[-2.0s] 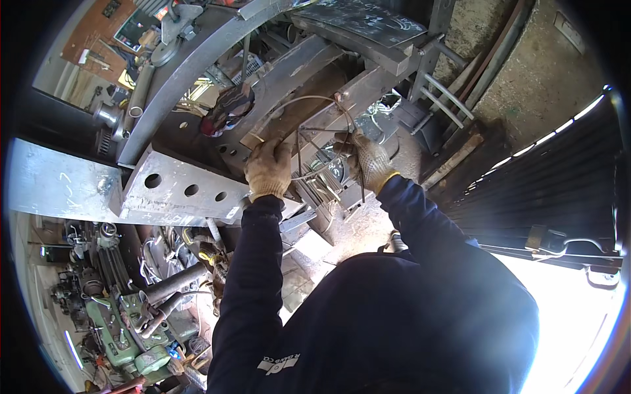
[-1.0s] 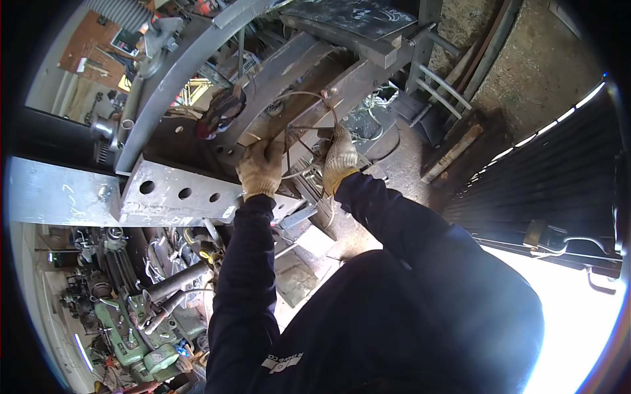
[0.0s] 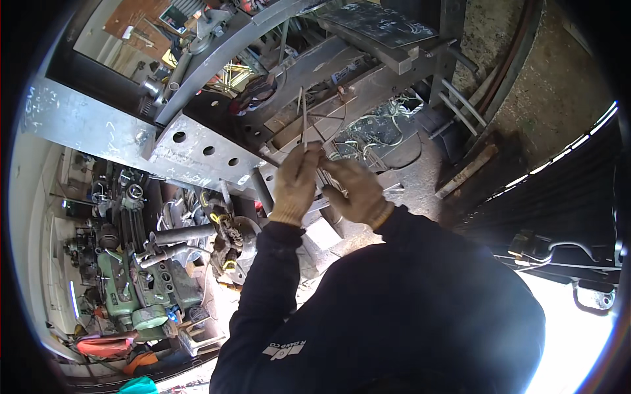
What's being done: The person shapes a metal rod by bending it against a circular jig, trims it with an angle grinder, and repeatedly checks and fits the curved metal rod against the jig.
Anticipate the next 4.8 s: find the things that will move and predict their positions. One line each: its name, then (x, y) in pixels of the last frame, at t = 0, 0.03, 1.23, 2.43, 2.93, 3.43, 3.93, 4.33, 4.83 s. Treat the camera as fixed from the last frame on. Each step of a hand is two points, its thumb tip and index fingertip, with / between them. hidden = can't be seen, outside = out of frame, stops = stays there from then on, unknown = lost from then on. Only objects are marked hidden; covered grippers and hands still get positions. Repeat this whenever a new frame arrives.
thin metal rod: (304, 123) (304, 123) (360, 153) (348, 144) (349, 142) (343, 146) (338, 139) (345, 132) (347, 129)
left hand: (316, 156)/(318, 150) (312, 161)/(314, 154) (348, 171)/(348, 163) (337, 160)/(338, 152) (336, 159)/(336, 151) (336, 161)/(336, 152) (327, 157)/(327, 142) (333, 155)/(335, 139) (327, 146)/(328, 135)
right hand: (329, 180)/(332, 154) (333, 181)/(335, 151) (367, 129)/(357, 136) (358, 121)/(350, 127) (370, 103)/(342, 113) (366, 101)/(338, 111) (372, 109)/(340, 115) (369, 104)/(343, 111) (356, 115)/(345, 115)

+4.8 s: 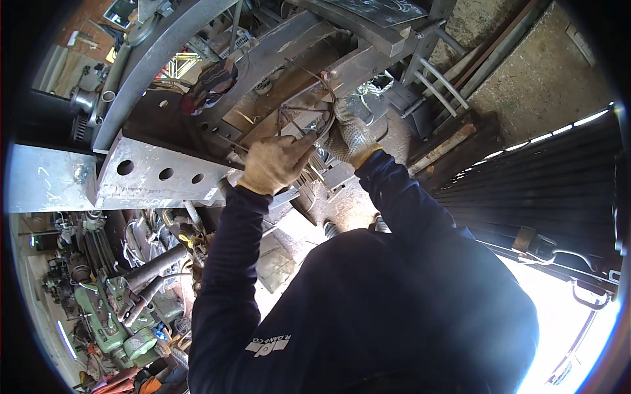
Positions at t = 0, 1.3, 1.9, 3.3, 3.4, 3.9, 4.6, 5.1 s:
thin metal rod: (328, 124) (262, 78) (192, 154) (234, 348) (232, 329) (214, 274) hidden hidden
left hand: (309, 148)/(309, 134) (238, 133)/(243, 118) (142, 245)/(193, 195) (241, 349)/(241, 342) (231, 328)/(232, 322) (213, 267)/(216, 264) (208, 280)/(203, 276) (205, 287)/(207, 284)
right hand: (336, 104)/(322, 105) (378, 79)/(363, 68) (374, 100)/(357, 101) (242, 258)/(238, 250) (256, 251)/(254, 241) (310, 241)/(312, 227) (315, 238)/(315, 226) (319, 233)/(321, 222)

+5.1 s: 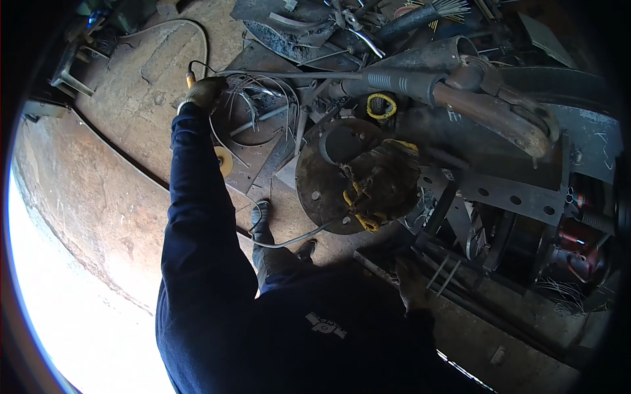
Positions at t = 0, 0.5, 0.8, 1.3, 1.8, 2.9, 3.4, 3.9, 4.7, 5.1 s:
thin metal rod: hidden hidden hidden hidden hidden hidden (358, 259) (389, 298) (338, 304) (339, 300)
left hand: (225, 82)/(227, 84) (252, 90)/(256, 85) (255, 74)/(260, 65) (225, 154)/(223, 146) (403, 305)/(408, 291) (328, 218)/(328, 216) (310, 276)/(304, 273) (328, 273)/(326, 264) (354, 181)/(350, 179) (343, 181)/(340, 180)
right hand: (399, 265)/(399, 257) (389, 268)/(388, 264) (383, 282)/(383, 276) (373, 267)/(369, 269) (372, 275)/(366, 275) (344, 304)/(336, 303) (363, 257)/(357, 249) (383, 296)/(383, 290) (331, 310)/(328, 306) (330, 307)/(328, 303)

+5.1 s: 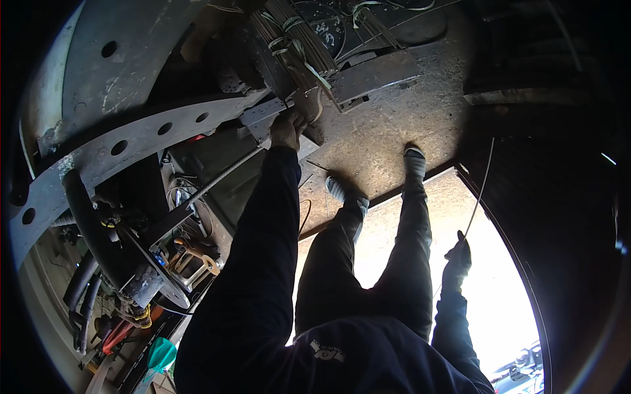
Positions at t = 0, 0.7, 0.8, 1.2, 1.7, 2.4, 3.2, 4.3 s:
thin metal rod: (472, 217) (473, 209) (466, 205) (507, 221) hidden hidden hidden hidden
left hand: (293, 108)/(295, 107) (314, 136)/(317, 135) (295, 143)/(298, 141) (352, 236)/(354, 216) unknown
right hand: (460, 243)/(459, 232) (466, 237)/(461, 228) (461, 232)/(455, 223) (490, 262)/(496, 234) unknown

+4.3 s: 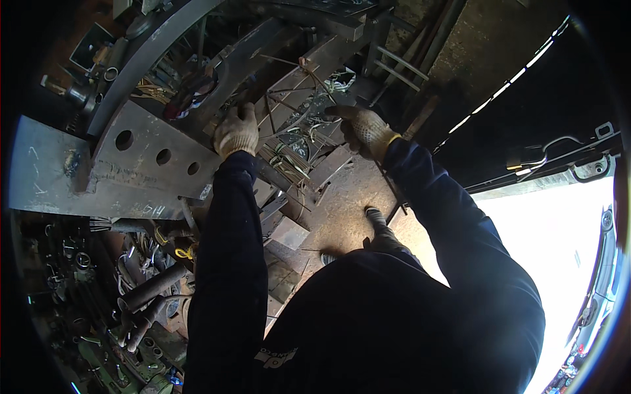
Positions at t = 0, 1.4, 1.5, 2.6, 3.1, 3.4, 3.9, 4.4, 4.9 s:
thin metal rod: (333, 101) (315, 92) (315, 92) (303, 72) (300, 67) (297, 70) (315, 113) (352, 102) (342, 125)
left hand: (248, 103)/(236, 108) (245, 106)/(236, 114) (244, 106)/(235, 114) (244, 109)/(237, 118) (248, 109)/(243, 115) (244, 110)/(233, 108) (313, 142)/(312, 122) (371, 130)/(357, 101) (339, 151)/(329, 152)
right hand: (340, 121)/(328, 114) (313, 103)/(311, 112) (314, 101)/(311, 112) (318, 94)/(306, 109) (318, 89)/(305, 96) (315, 103)/(312, 108) (342, 160)/(345, 125) (351, 100)/(340, 107) (337, 105)/(327, 118)

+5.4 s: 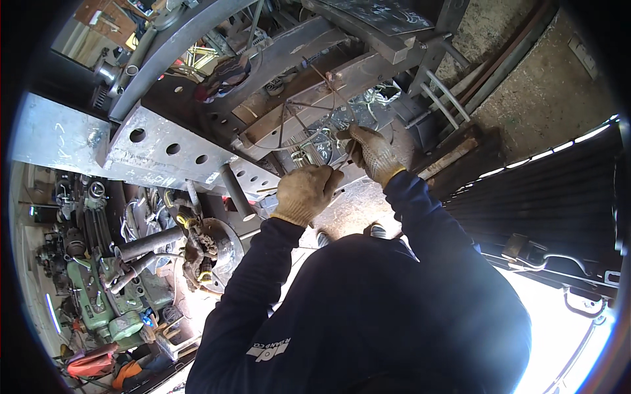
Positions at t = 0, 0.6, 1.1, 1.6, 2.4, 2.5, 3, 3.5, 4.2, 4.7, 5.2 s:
thin metal rod: (353, 148) (355, 150) (356, 150) (332, 133) (328, 139) (331, 136) (327, 130) (330, 122) (329, 117) (330, 116) (333, 113)
left hand: (340, 177)/(326, 181) (342, 180)/(326, 185) (341, 180)/(323, 187) (310, 171)/(293, 177) (316, 161)/(310, 151) (321, 158)/(316, 151) (315, 149)/(318, 133) (316, 146)/(319, 127) (311, 142)/(316, 127) (322, 141)/(323, 125) (321, 143)/(323, 126)
right hand: (353, 125)/(340, 137) (355, 130)/(343, 143) (368, 105)/(339, 116) (354, 101)/(326, 107) (352, 96)/(324, 104) (352, 94)/(326, 99) (354, 100)/(324, 103) (343, 105)/(322, 109) (338, 106)/(322, 108) (340, 101)/(323, 108) (340, 97)/(334, 111)

